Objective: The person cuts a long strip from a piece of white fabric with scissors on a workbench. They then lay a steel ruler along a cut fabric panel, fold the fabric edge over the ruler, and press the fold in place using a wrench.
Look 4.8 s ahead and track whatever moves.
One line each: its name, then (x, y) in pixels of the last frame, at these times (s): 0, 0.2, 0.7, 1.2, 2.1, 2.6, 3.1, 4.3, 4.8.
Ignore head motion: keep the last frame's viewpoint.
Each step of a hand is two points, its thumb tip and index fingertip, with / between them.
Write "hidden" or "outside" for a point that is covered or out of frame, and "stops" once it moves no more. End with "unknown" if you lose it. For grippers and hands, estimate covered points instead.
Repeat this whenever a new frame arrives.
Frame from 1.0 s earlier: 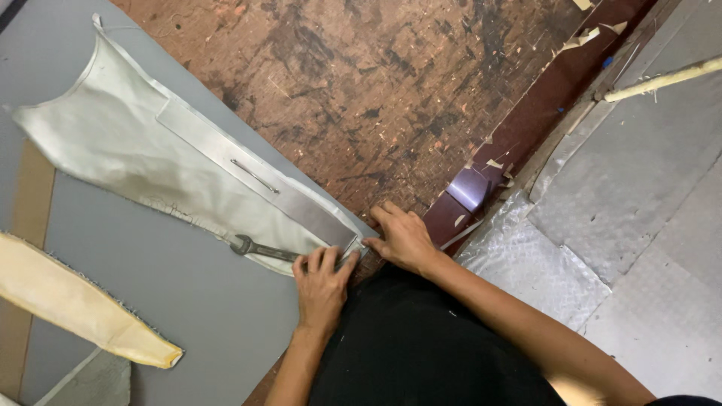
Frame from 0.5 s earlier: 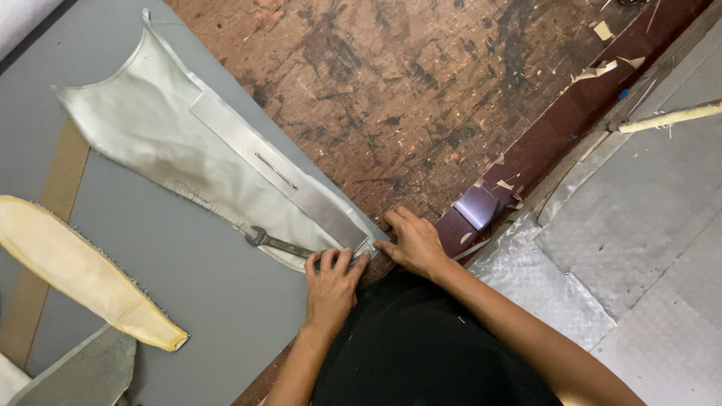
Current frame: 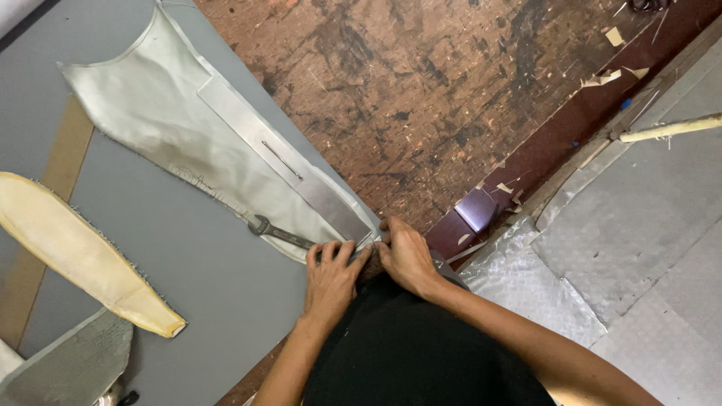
left hand: (351, 271)/(369, 245) (350, 272)/(368, 245) (348, 273)/(363, 248) (197, 167)/(169, 144) (34, 121)/(11, 108) (107, 92)/(91, 89) (93, 97)/(75, 75) (102, 104)/(62, 65) (97, 105)/(60, 67)
right hand: (379, 242)/(384, 227) (380, 236)/(384, 229) (384, 236)/(384, 226) (396, 219)/(399, 211) unknown

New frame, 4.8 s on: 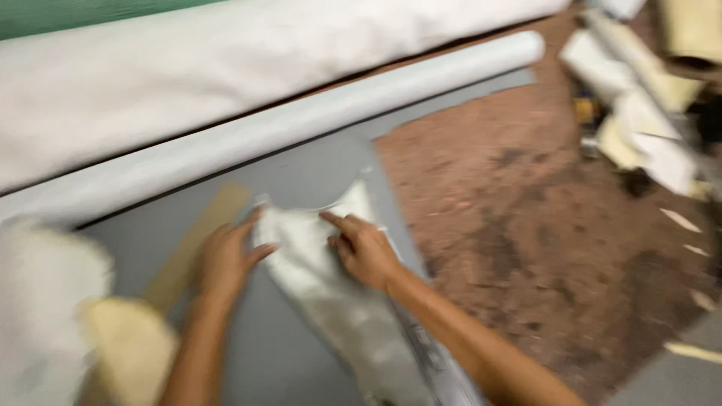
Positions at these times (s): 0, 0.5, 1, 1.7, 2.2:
adjustable wrench with blue and yellow handle: (585, 121) (592, 120) (476, 168) (305, 240) (306, 237)
left hand: (275, 250)/(258, 208) (284, 242)/(266, 199) (284, 245)/(267, 201) (274, 253)/(262, 202) (271, 255)/(247, 224)
right hand: (336, 242)/(326, 214) (590, 137)/(623, 116) unknown

